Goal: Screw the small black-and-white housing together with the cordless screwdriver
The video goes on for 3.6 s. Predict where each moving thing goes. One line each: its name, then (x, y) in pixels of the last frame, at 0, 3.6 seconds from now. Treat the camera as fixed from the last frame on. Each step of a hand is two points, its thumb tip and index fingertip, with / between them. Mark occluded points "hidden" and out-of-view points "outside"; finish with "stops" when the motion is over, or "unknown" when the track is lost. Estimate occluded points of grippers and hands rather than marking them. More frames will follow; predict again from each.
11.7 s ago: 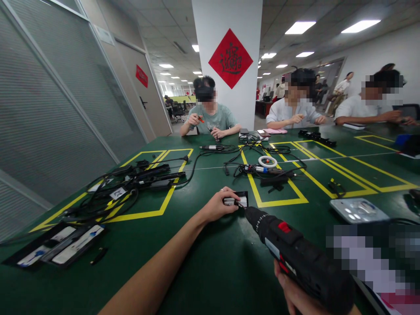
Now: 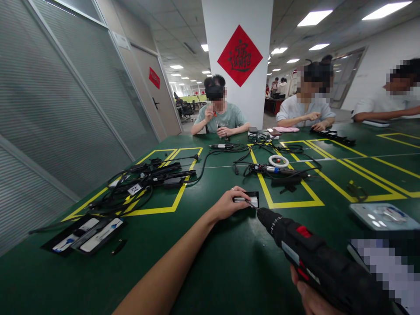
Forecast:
black and red cordless screwdriver: (313, 257) (307, 264)
right hand: (292, 274)/(283, 248) (295, 281)/(292, 285)

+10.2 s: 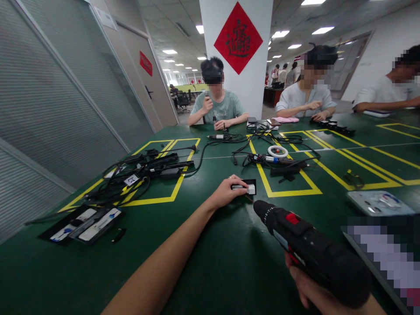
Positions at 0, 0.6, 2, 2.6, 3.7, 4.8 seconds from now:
right hand: (288, 268)/(281, 251) (290, 258)/(283, 248) (290, 258)/(283, 250) (291, 256)/(283, 245) (288, 258)/(282, 250) (291, 259)/(287, 260)

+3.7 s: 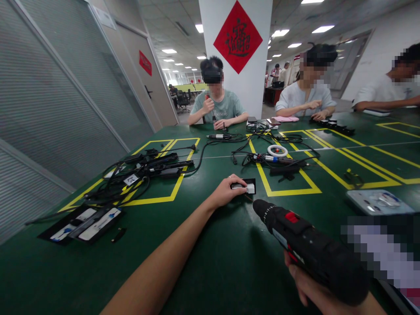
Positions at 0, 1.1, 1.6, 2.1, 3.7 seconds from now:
right hand: (287, 256)/(281, 248) (290, 258)/(286, 258) unknown

